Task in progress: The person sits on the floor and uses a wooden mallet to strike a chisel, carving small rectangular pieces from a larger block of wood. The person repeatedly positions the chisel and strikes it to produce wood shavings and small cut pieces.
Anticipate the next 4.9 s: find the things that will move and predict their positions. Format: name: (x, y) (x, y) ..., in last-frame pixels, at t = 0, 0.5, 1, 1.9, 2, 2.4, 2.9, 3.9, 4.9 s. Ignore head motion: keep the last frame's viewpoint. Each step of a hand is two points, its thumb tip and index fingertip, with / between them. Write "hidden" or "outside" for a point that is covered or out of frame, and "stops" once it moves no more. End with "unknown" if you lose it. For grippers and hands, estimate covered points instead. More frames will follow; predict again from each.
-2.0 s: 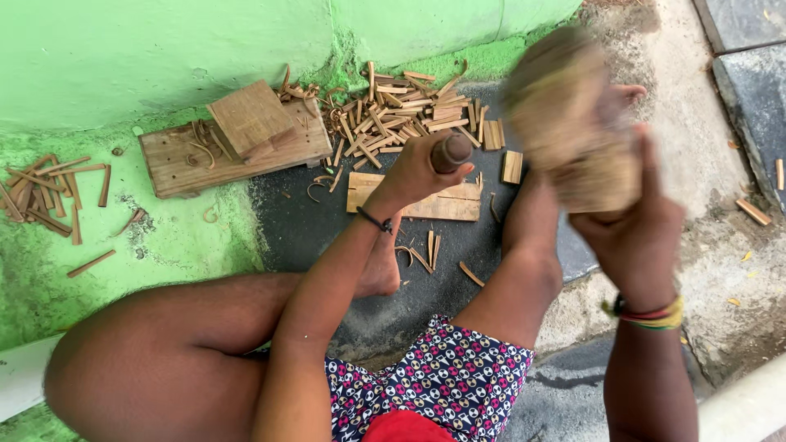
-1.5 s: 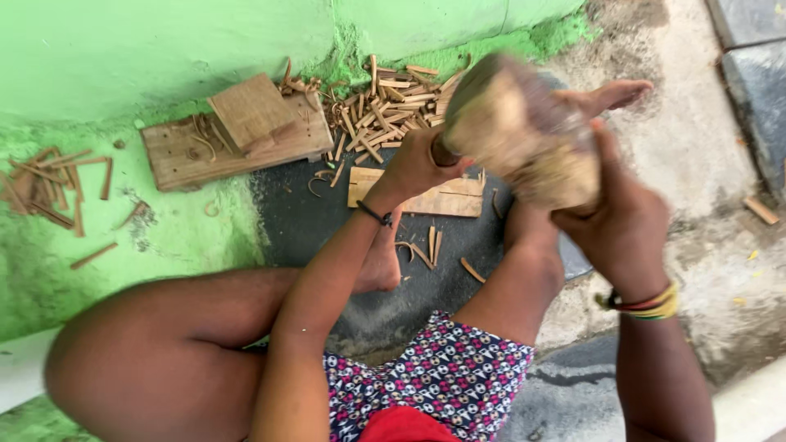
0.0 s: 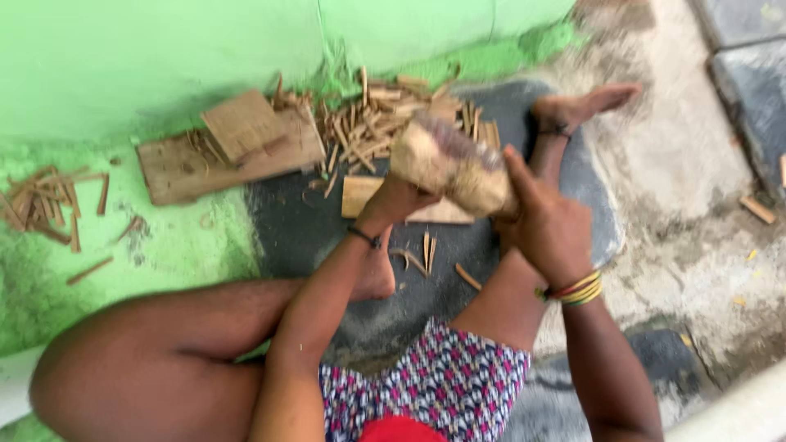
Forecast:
wooden mallet: (454, 166) (441, 167) (514, 131) (473, 174) (500, 169) (527, 185) (539, 190) (640, 103) (476, 184)
wooden-handled chisel: hidden hidden (444, 182) (408, 168) (412, 160) (438, 172) (448, 154) (419, 139) (415, 175)
left hand: (442, 196)/(439, 166) (441, 193)/(438, 170) (458, 195)/(450, 180) (434, 176)/(427, 168) (436, 167)/(427, 163) (460, 186)/(450, 165) (469, 162)/(458, 144) (443, 160)/(432, 149) (431, 192)/(423, 176)
right hand: (494, 223)/(507, 149) (496, 223)/(499, 151) (531, 210)/(586, 136) (502, 229)/(518, 165) (511, 228)/(544, 167) (521, 238)/(561, 188) (526, 245)/(571, 200) (567, 200)/(672, 138) (489, 237)/(519, 187)

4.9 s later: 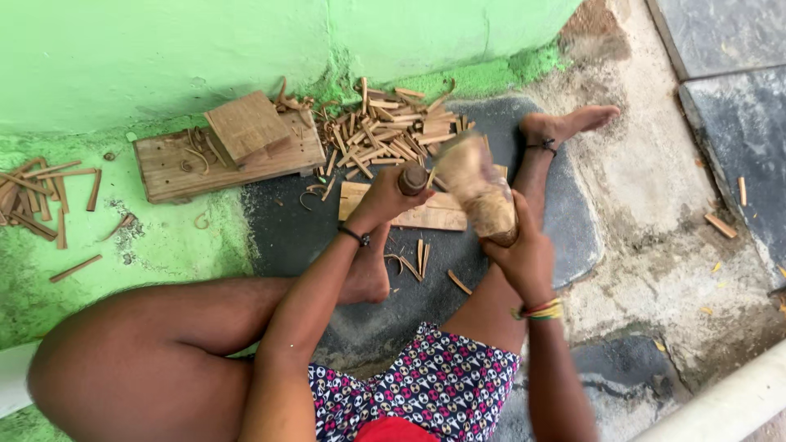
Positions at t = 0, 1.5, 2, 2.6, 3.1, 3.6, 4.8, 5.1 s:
wooden mallet: (476, 188) (485, 245) (485, 245) (451, 222) (453, 222) (452, 226) (608, 211) (634, 179)
wooden-handled chisel: (413, 179) (374, 182) (390, 181) (417, 174) (415, 170) (438, 165) (420, 103) (456, 150)
left hand: (428, 196)/(420, 180) (406, 178)/(395, 172) (420, 180)/(405, 165) (442, 184)/(428, 166) (442, 181)/(428, 165) (460, 170)/(442, 152) (449, 114)/(433, 109) (466, 177)/(474, 150)
right hand: (484, 241)/(514, 193) (392, 203)/(397, 205) (399, 200)/(402, 200) (460, 249)/(479, 229) (454, 253)/(482, 222) (451, 263)/(481, 218) (535, 242)/(570, 225) (540, 222)/(602, 198)

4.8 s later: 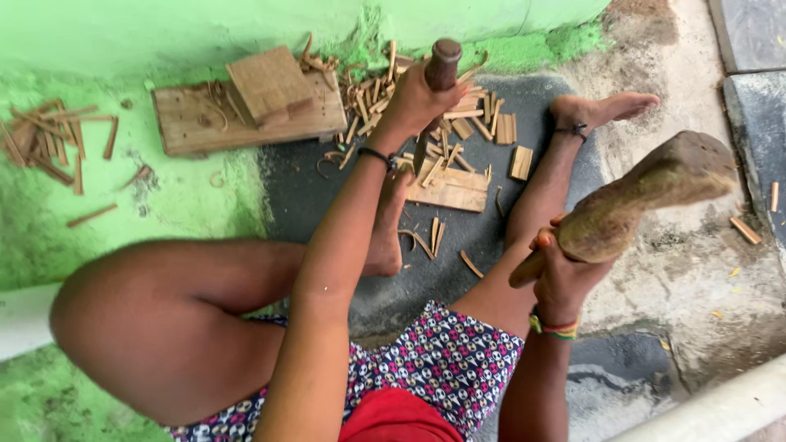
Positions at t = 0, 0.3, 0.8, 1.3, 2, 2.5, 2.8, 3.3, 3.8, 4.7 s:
wooden mallet: (632, 203) (671, 169) (672, 125) (562, 103) (471, 156) (503, 226) (458, 276) (444, 264) stops
wooden-handled chisel: (438, 76) (473, 129) (443, 118) (439, 136) (433, 148) (429, 157) (400, 144) (429, 154) (435, 152) (428, 146)
left hand: (468, 91)/(450, 84) (481, 158)/(491, 130) (464, 140)/(454, 115) (458, 157)/(450, 136) (442, 177)/(432, 136) (452, 169)/(439, 155) (438, 149)/(425, 142) (453, 167)/(443, 147) (453, 168)/(443, 153) (451, 157)/(448, 144)
right hand: (545, 230)/(583, 215) (555, 209)/(621, 189) (580, 203)/(711, 145) (541, 185)/(623, 103) (482, 218)/(501, 139) (494, 261)/(518, 227) (471, 275)/(473, 268) (454, 193)/(461, 177) (476, 179)/(484, 164) (364, 49)/(414, 90)

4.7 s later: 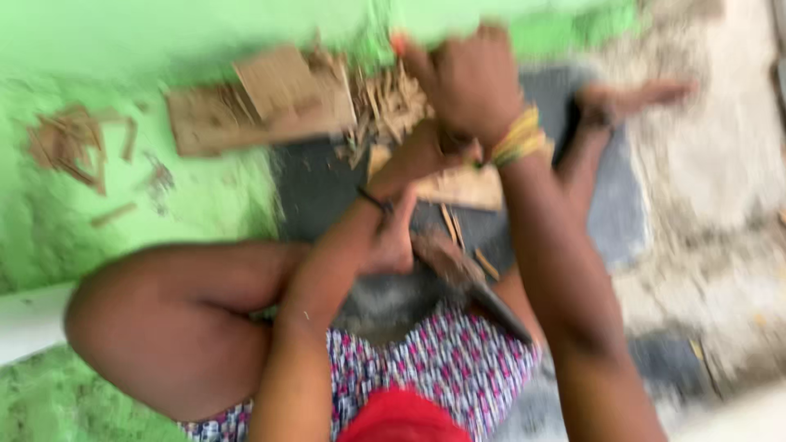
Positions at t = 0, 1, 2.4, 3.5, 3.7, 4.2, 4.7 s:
wooden-handled chisel: (454, 145) (466, 145) (457, 168) hidden hidden (451, 148) (461, 148)
left hand: (478, 157)/(475, 143) (483, 162)/(477, 142) (468, 185)/(470, 159) (454, 157)/(448, 149) (443, 166)/(437, 154) (474, 162)/(464, 149) (474, 166)/(468, 148)
right hand: (392, 46)/(442, 88) (656, 8)/(565, 26) (511, 74)/(479, 89) (420, 107)/(434, 137) (414, 109)/(421, 126) (578, 129)/(523, 104) (505, 118)/(463, 85)

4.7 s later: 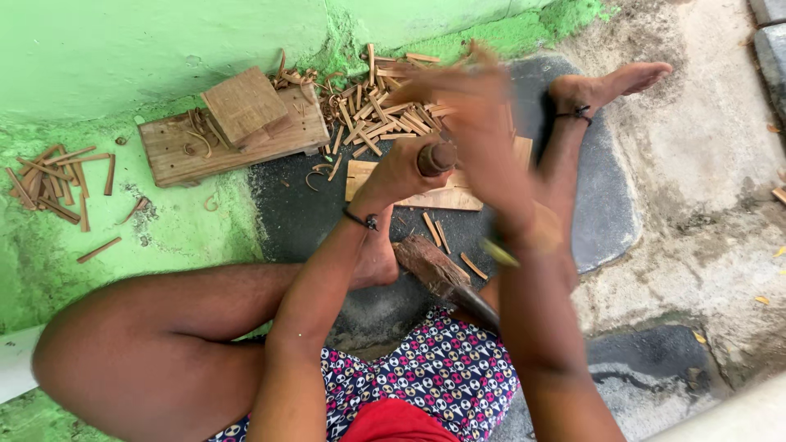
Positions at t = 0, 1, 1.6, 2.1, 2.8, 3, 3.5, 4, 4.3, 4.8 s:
wooden-handled chisel: (436, 158) (425, 156) (383, 159) (309, 168) (302, 182) (304, 177) (321, 181) (322, 179) (319, 180) (337, 193)
left hand: (450, 175)/(442, 157) (441, 168)/(439, 149) (412, 160)/(404, 157) (329, 152)/(311, 150) (331, 166)/(315, 166) (334, 163)/(319, 161) (355, 171)/(344, 166) (356, 169)/(345, 167) (354, 169)/(343, 167) (373, 183)/(360, 181)
right hand: (438, 130)/(408, 101) (385, 97)/(405, 117) (435, 169)/(441, 145) (452, 184)/(454, 179) (442, 184)/(457, 185) (441, 190)/(454, 194) (451, 116)/(458, 137) (423, 113)/(424, 128) (470, 104)/(468, 107) (426, 131)/(426, 124)

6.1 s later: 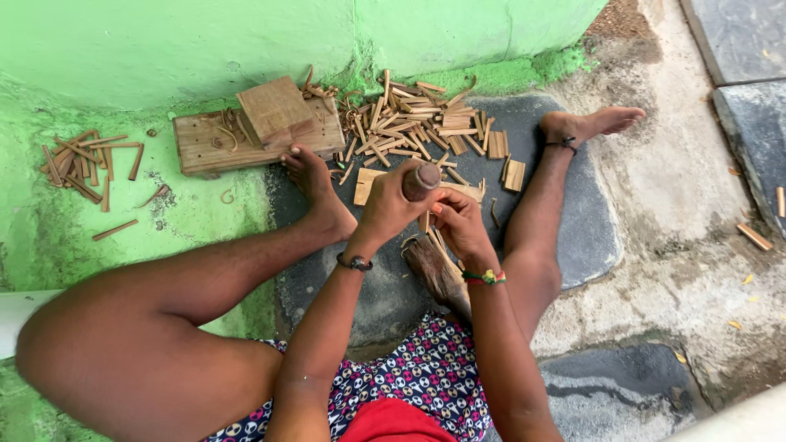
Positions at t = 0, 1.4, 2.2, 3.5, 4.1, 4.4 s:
wooden-handled chisel: (420, 182) (372, 154) (343, 150) (421, 154) (417, 162) (428, 168)
small flat wood strip: (426, 220) (446, 190) (380, 183) hidden hidden hidden
left hand: (441, 196)/(428, 173) (403, 162)/(389, 150) (375, 149)/(358, 146) (447, 164)/(432, 142) (440, 171)/(428, 151) (445, 186)/(439, 165)
right hand: (436, 206)/(429, 203) (448, 198)/(451, 187) (381, 191)/(382, 191) (441, 205)/(446, 189) (453, 288)/(470, 259) (443, 314)/(465, 263)

